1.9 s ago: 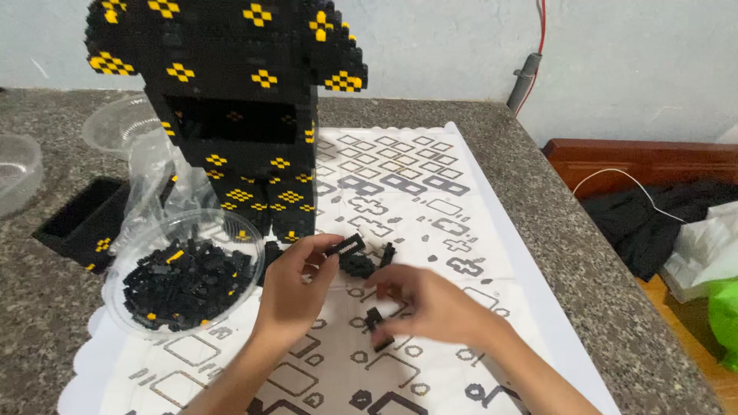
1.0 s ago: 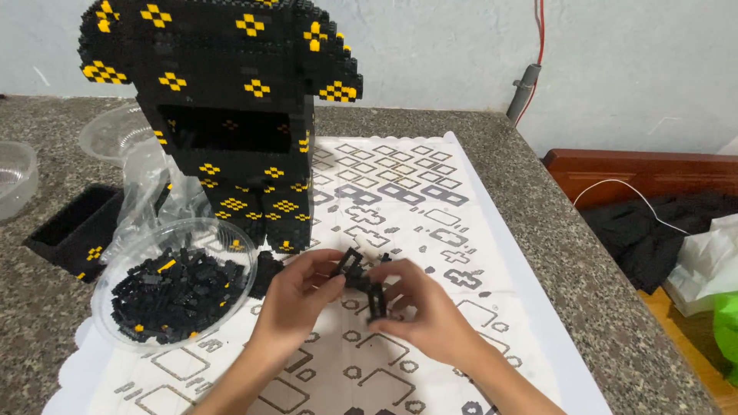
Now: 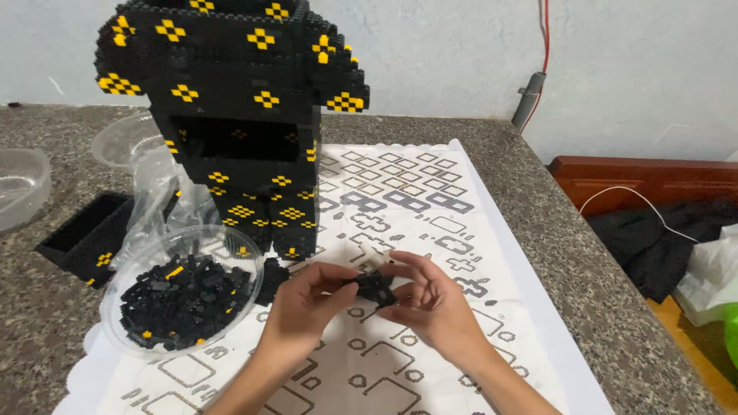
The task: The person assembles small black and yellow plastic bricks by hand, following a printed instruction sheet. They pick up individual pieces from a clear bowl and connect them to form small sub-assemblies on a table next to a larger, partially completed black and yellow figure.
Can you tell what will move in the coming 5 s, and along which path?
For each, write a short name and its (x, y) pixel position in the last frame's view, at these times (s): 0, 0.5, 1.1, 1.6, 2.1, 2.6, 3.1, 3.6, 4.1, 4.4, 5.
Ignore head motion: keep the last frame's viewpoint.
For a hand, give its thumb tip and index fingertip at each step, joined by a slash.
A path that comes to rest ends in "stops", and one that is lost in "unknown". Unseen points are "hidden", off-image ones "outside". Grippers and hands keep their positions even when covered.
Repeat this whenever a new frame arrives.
black rectangular brick frame: (364, 280) (356, 283) (345, 284) (335, 272) (354, 271) (358, 253) (369, 261) (362, 265) (364, 274) (353, 253) (381, 312)
black rectangular brick frame: (382, 290) (384, 284) (383, 281) (387, 279) (373, 291) (372, 291) (373, 290) (373, 289) (373, 292) (399, 265) (388, 272)
left hand: (352, 289)/(357, 277) (354, 293)/(360, 277) (347, 289)/(343, 271) (343, 282)/(338, 255) (353, 283)/(358, 258) (354, 288)/(344, 249) (361, 298)/(351, 260) (355, 295)/(353, 276) (356, 306)/(355, 293) (348, 287)/(346, 273) (372, 320)/(378, 300)
right hand: (382, 314)/(385, 255) (379, 308)/(376, 277) (381, 305)/(377, 279) (399, 285)/(386, 274) (384, 301)/(372, 287) (382, 298)/(369, 288) (383, 297)/(372, 288) (383, 297)/(373, 289) (382, 302)/(374, 293) (411, 289)/(403, 277) (397, 282)/(393, 271)

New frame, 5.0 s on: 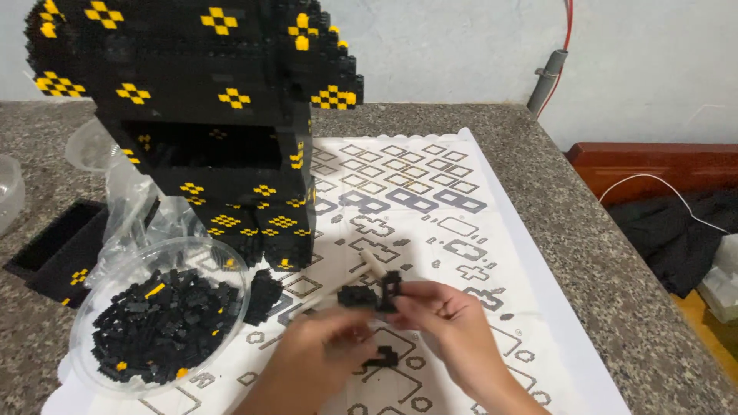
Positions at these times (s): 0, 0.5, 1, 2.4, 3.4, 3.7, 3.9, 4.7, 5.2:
black rectangular brick frame: (390, 292) (353, 295) (338, 289) (352, 294) (350, 299) stops
black brick block sub-assembly: (357, 297) (370, 305) (361, 318) (392, 306) (393, 306) (392, 299) (393, 298) (387, 295) (383, 306)
left hand: (372, 348)/(378, 324) (355, 313)/(357, 299) (342, 303)/(343, 298) (349, 310)/(348, 293) (348, 311)/(348, 292) (347, 310)/(348, 291) (347, 306)/(348, 291) (344, 307)/(345, 290) (348, 314)/(345, 292)
right hand: (400, 305)/(395, 289) (377, 322)/(366, 295) (361, 337)/(360, 300) (372, 334)/(378, 298) (380, 323)/(378, 305) (382, 328)/(377, 291) (384, 325)/(376, 290) (388, 316)/(372, 291) (385, 326)/(369, 299)

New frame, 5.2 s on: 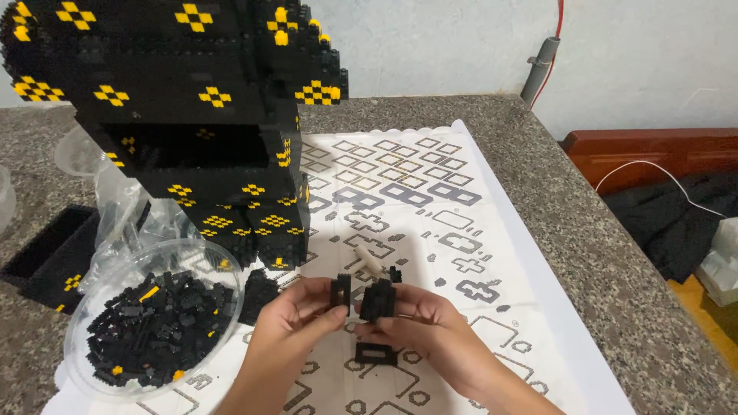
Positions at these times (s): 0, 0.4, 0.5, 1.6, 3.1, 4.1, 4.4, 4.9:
black rectangular brick frame: (340, 294) (338, 294) (338, 294) (353, 318) (332, 303) (347, 296) stops
black brick block sub-assembly: (378, 301) (380, 304) (381, 303) (380, 318) (381, 283) (372, 298) stops
left hand: (343, 311)/(340, 289) (345, 310)/(340, 291) (343, 309)/(340, 291) (357, 320)/(362, 308) (344, 316)/(347, 276) (348, 313)/(348, 263) (353, 317)/(353, 270) (352, 317)/(356, 296)
right hand: (380, 321)/(364, 294) (379, 321)/(364, 298) (380, 320)/(365, 296) (391, 309)/(363, 293) (397, 294)/(386, 284) (384, 311)/(374, 289) (380, 312)/(366, 294) (380, 312)/(366, 295)

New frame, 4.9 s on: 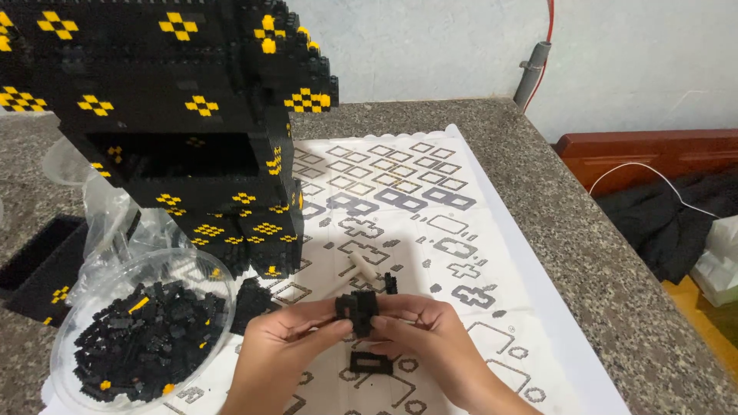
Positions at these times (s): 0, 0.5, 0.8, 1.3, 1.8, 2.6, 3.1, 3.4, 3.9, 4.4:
black rectangular brick frame: (345, 309) (344, 308) (342, 298) (358, 306) (362, 307) (344, 316) (354, 316) (354, 314) (360, 308) (365, 298)
black brick block sub-assembly: (363, 310) (367, 308) (366, 306) (368, 304) (370, 305) (360, 309) (368, 307) (368, 307) (368, 305) (371, 294)
left hand: (346, 326)/(349, 305) (342, 323)/(348, 304) (340, 319)/(342, 298) (352, 327)/(327, 315) (352, 329)/(346, 327) (339, 334)/(336, 319) (350, 333)/(344, 320) (346, 334)/(342, 319) (348, 326)/(341, 300) (353, 321)/(348, 312)
right hand: (374, 321)/(360, 304) (381, 320)/(365, 304) (382, 319)/(369, 303) (383, 317)/(373, 302) (382, 322)/(366, 302) (372, 324)/(367, 303) (374, 322)/(367, 302) (375, 323)/(370, 301) (375, 322)/(367, 299) (387, 305)/(371, 294)

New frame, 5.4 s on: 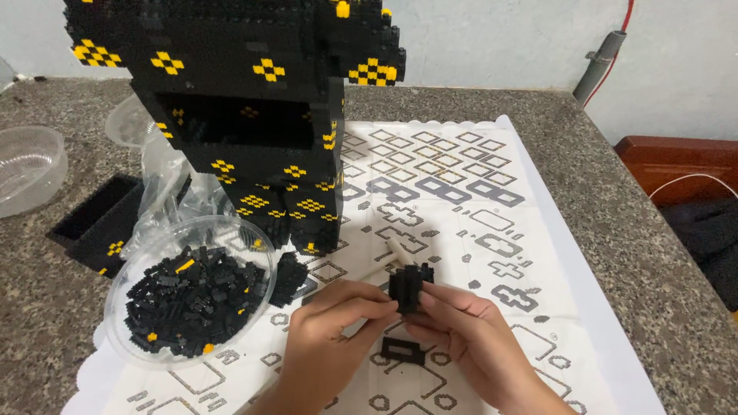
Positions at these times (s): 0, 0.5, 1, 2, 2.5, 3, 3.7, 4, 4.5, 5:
black brick block sub-assembly: (407, 288) (405, 290) (404, 291) (402, 327) (402, 324) (449, 254) (416, 299) (415, 306) stops
small white plastic hammer: (398, 252) (398, 252) (398, 252) (398, 252) (398, 252) (398, 252) (390, 264) (418, 291) (411, 289) (426, 283)
left hand: (394, 312)/(395, 307) (393, 311)/(394, 312) (395, 315)/(395, 310) (392, 329)/(402, 303) (392, 324)/(403, 302) (392, 315)/(396, 280) (356, 290)/(363, 292) (374, 311)/(400, 294) (360, 312)/(384, 289) (366, 320)/(405, 289)
right hand: (426, 300)/(407, 287) (424, 297)/(405, 287) (420, 304)/(406, 291) (416, 336)/(406, 313) (418, 338)/(408, 309) (459, 276)/(462, 247) (413, 312)/(420, 286) (414, 322)/(417, 303) (413, 327)/(419, 293) (410, 328)/(416, 300)

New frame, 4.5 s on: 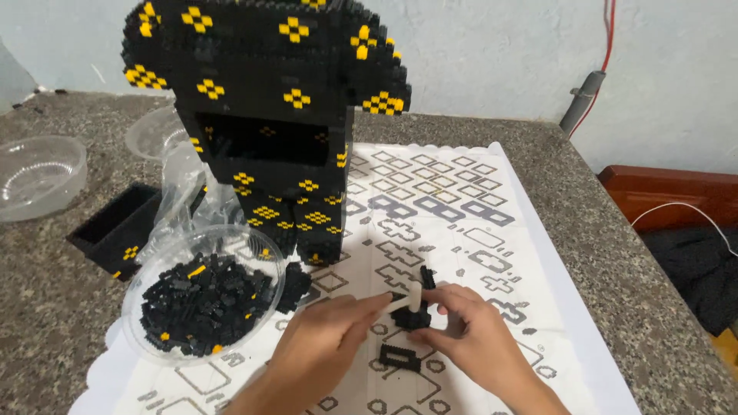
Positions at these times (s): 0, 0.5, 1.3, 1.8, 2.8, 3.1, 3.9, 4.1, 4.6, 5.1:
black brick block sub-assembly: (411, 316) (413, 319) (417, 305) (410, 320) (416, 308) (416, 304) (419, 307) (417, 306) (424, 298) (424, 292)
small white plastic hammer: (412, 299) (427, 294) (405, 274) (410, 282) (420, 311) (416, 320) (415, 305) (399, 277) (403, 277) (410, 276)
left hand: (366, 317)/(388, 297) (370, 325)/(407, 297) (367, 301)/(383, 283) (370, 305)/(384, 289) (385, 322)/(391, 313) (391, 323)/(393, 314) (385, 315)/(388, 305) (367, 295)/(378, 290) (367, 293)/(380, 285) (378, 301)/(390, 298)
right hand: (413, 335)/(419, 304) (411, 336)/(417, 310) (437, 316)/(421, 296) (443, 326)/(415, 295) (420, 329)/(409, 290) (423, 329)/(414, 291) (428, 323)/(418, 296) (423, 325)/(417, 291) (437, 299)/(424, 269) (432, 308)/(426, 279)

